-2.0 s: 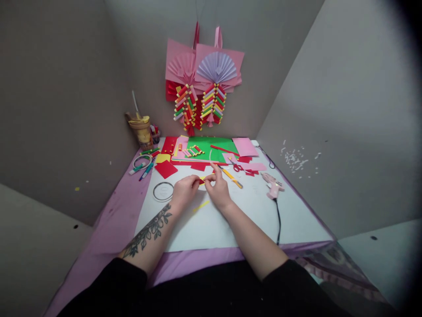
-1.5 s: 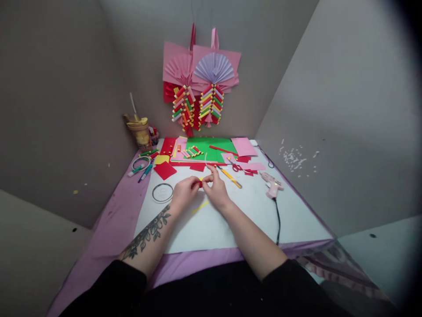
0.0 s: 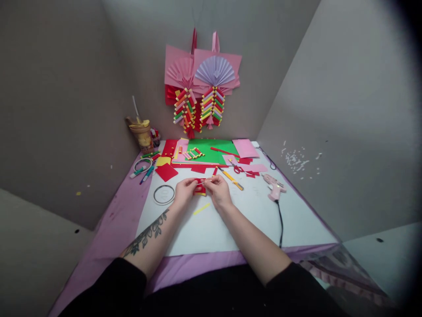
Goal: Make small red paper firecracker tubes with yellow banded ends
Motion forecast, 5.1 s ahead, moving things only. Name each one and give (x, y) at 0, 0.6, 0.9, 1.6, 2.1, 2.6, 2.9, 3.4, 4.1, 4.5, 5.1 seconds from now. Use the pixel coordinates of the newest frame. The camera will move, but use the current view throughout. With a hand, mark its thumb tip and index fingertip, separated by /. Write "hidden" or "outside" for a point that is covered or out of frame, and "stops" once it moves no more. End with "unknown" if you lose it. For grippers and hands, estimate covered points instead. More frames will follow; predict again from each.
right hand: (205, 182)/(212, 181) (208, 180)/(215, 179) (209, 180)/(216, 180) (209, 181)/(215, 180) (209, 181)/(215, 180) (208, 179)/(212, 180) (209, 177)/(213, 180) (209, 177)/(213, 180) (211, 177)/(213, 174) (204, 183)/(205, 175) (206, 182)/(209, 176)

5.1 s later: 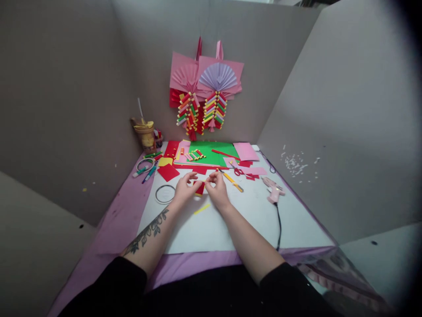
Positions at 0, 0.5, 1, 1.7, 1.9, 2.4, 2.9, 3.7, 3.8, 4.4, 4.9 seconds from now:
red paper square with yellow edge band: (199, 188) (199, 190) (197, 187) (201, 186) (199, 187) (209, 196) (189, 184) (193, 189) (193, 189) (192, 187) (191, 185)
red-handled scissors: (237, 170) (237, 170) (226, 171) (205, 174) (202, 174) (207, 179) (203, 190) (200, 193) (200, 193) (205, 184) (241, 172)
left hand: (201, 182)/(200, 177) (200, 182)/(200, 183) (196, 179)/(196, 181) (200, 180)/(199, 180) (197, 179)/(196, 180) (208, 187)/(206, 188) (190, 174)/(188, 174) (193, 178)/(192, 178) (193, 178)/(192, 178) (192, 176)/(190, 177) (193, 176)/(191, 173)
right hand: (207, 183)/(211, 177) (206, 182)/(205, 183) unknown

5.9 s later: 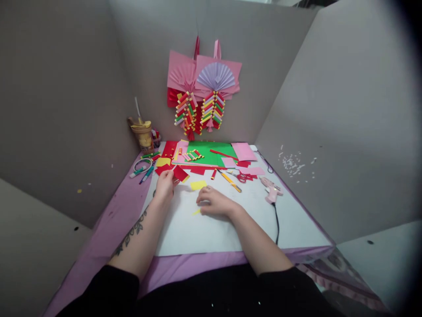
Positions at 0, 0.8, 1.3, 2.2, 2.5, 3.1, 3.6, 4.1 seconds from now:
red paper square with yellow edge band: (181, 174) (201, 192) (198, 194) (199, 186) (199, 188) (199, 195) stops
left hand: (176, 169)/(176, 173) (200, 185)/(200, 185) (197, 184)/(200, 184) (198, 185)/(200, 186) (197, 183)/(199, 185) (199, 186)/(202, 187) (195, 185)/(198, 185) (197, 183)/(198, 185)
right hand: (201, 205)/(199, 201) (205, 182)/(206, 185) (203, 183)/(201, 184) (203, 184)/(199, 185) (204, 183)/(201, 185) (204, 183)/(203, 186) (204, 182)/(202, 181) (202, 183)/(200, 184)

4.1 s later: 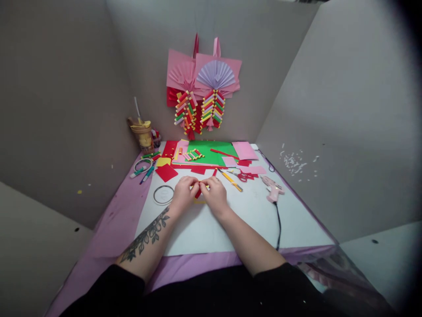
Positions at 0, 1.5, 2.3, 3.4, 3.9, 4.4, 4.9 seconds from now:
red paper square with yellow edge band: (198, 192) (197, 187) (191, 181) (179, 176) (189, 182) (195, 187) (197, 189)
narrow yellow paper strip: (203, 202) (203, 202) (203, 202) (203, 202) (199, 197) (205, 189) (206, 187)
left hand: (197, 183)/(199, 185) (198, 184)/(199, 186) (186, 175)/(186, 175) (175, 171)/(175, 172) (185, 176)/(186, 177) (193, 181)/(196, 183) (197, 183)/(200, 183)
right hand: (203, 183)/(200, 184) (203, 184)/(200, 187) (217, 178)/(216, 181) (207, 191)/(208, 191) (201, 198)/(201, 196) (203, 184)/(204, 186) (202, 185)/(203, 187)

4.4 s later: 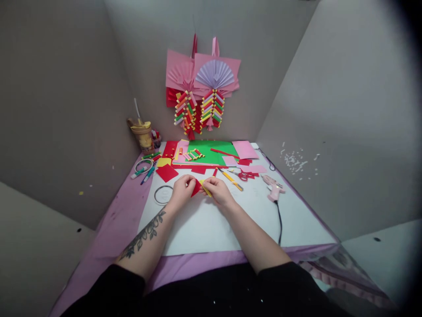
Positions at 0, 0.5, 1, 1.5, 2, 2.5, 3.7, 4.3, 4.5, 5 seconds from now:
narrow yellow paper strip: (205, 188) (205, 187) (204, 185) (205, 184) (205, 184) (205, 184) (197, 178) stops

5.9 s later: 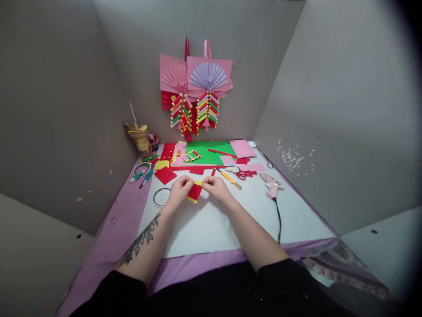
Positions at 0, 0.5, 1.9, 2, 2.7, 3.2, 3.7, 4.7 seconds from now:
red paper square with yellow edge band: (194, 192) (192, 193) (201, 193) (201, 192) (199, 178) (174, 166) (197, 176) (194, 185)
narrow yellow paper strip: (198, 183) (196, 183) (201, 184) (201, 183) (200, 188) (180, 171) (200, 184) hidden
left hand: (192, 182)/(192, 184) (197, 183)/(195, 187) (199, 183)/(198, 192) (199, 183)/(197, 192) (199, 187)/(194, 192) (180, 172)/(177, 179) (195, 180)/(195, 180) (194, 184)/(191, 176)
right hand: (203, 185)/(203, 186) (201, 185)/(201, 187) (203, 182)/(206, 185) (203, 182)/(207, 185) (201, 187)/(208, 189) (224, 167)/(221, 173) (203, 181)/(204, 183) (199, 183)/(202, 183)

